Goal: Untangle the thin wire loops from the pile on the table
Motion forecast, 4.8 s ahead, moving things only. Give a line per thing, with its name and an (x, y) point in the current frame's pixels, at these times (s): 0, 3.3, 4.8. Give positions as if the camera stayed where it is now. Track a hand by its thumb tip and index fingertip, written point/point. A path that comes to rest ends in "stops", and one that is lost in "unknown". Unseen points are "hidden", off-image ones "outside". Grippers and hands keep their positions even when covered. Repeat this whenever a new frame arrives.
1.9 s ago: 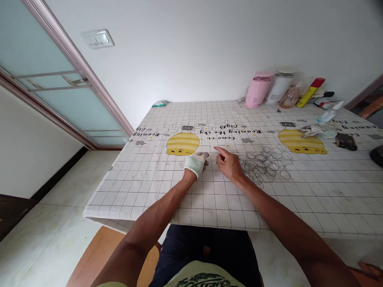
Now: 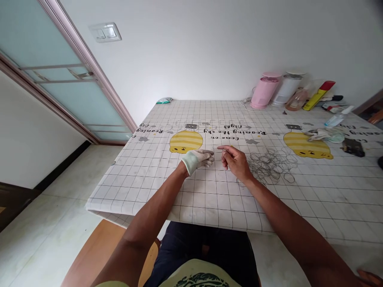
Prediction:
right hand: (223, 152)/(218, 148) (225, 151)/(221, 151) (214, 185)/(212, 172)

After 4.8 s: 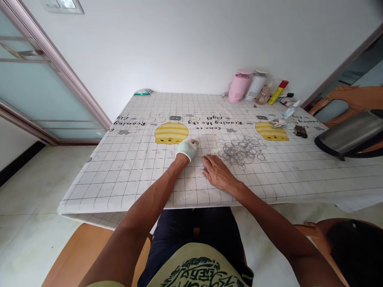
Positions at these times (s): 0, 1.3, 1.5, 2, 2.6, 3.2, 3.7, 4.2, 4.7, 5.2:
small tangle of thin wire loops: hidden (214, 148) (213, 139) (202, 137) (206, 137) (207, 137) (205, 139) (203, 139) (202, 141) (209, 140)
right hand: (202, 169)/(200, 158) (214, 148)/(213, 150) (214, 137)/(213, 139) (204, 137)/(203, 139) (213, 133)/(211, 136) (214, 133)/(213, 137) (213, 133)/(209, 138) (203, 140)/(201, 145) (204, 140)/(201, 144) (213, 133)/(206, 133)

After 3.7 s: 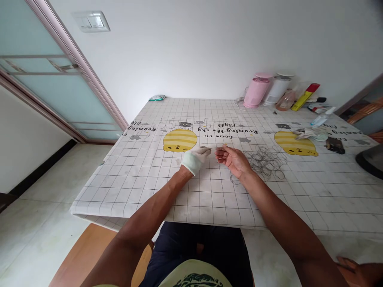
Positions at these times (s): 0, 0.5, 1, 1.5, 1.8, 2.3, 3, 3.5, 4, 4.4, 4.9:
right hand: (223, 145)/(218, 149) (211, 152)/(209, 157) (212, 153)/(210, 156) (222, 146)/(215, 145) (226, 145)/(220, 144) (215, 153)/(214, 150) (222, 150)/(218, 153) (220, 151)/(218, 156) (220, 158)/(216, 156) (220, 151)/(218, 147) (218, 154)/(220, 162)

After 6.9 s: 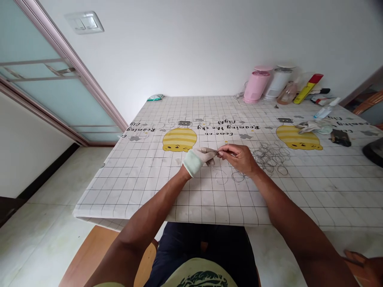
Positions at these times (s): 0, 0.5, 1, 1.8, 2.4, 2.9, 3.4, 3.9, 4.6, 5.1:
left hand: (215, 153)/(220, 156) (212, 150)/(217, 151) (218, 153)/(218, 154) (215, 154)/(215, 161) (213, 154)/(215, 161) (213, 154)/(215, 159) (214, 155)/(217, 157) (212, 154)/(213, 162) (214, 158)/(216, 165) (215, 159)/(216, 167)
right hand: (220, 153)/(217, 153) (219, 152)/(216, 148) (223, 148)/(219, 148) (214, 151)/(214, 153) (220, 146)/(219, 148) (228, 138)/(223, 144) (219, 148)/(218, 150) (218, 152)/(216, 151) (217, 155)/(219, 163) (218, 155)/(221, 162)

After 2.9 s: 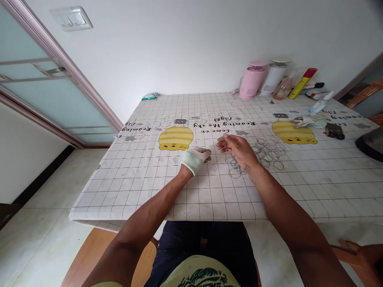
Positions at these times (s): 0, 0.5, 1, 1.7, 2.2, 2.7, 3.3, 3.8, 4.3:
left hand: (210, 151)/(212, 157) (210, 152)/(214, 155) (209, 151)/(210, 159) (211, 155)/(213, 162) (212, 157)/(213, 164) (209, 151)/(211, 160) (206, 150)/(210, 145) (208, 151)/(212, 148) (205, 143)/(208, 143)
right hand: (224, 135)/(219, 141) (215, 145)/(215, 147) (214, 149)/(212, 149) (214, 153)/(216, 160) (215, 152)/(217, 159) (226, 136)/(220, 142) (215, 145)/(213, 149) (216, 147)/(216, 152) (222, 141)/(220, 146)

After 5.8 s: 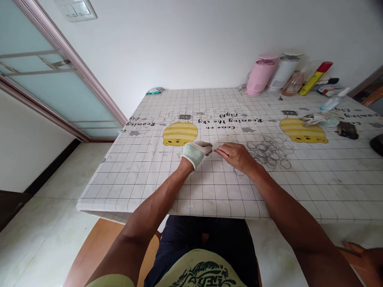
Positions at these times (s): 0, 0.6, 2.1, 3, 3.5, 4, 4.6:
small tangle of thin wire loops: (214, 149) (213, 149) (218, 146) (218, 142) stops
left hand: (211, 147)/(214, 148) (210, 144)/(210, 143) (216, 151)/(210, 152) (210, 146)/(210, 146) (216, 141)/(221, 145) (222, 148)/(222, 146) (214, 141)/(217, 143)
right hand: (216, 151)/(219, 158) (218, 150)/(218, 155) (223, 143)/(219, 144) (224, 141)/(219, 142) (221, 141)/(218, 143) (224, 141)/(220, 144) (225, 141)/(220, 140)

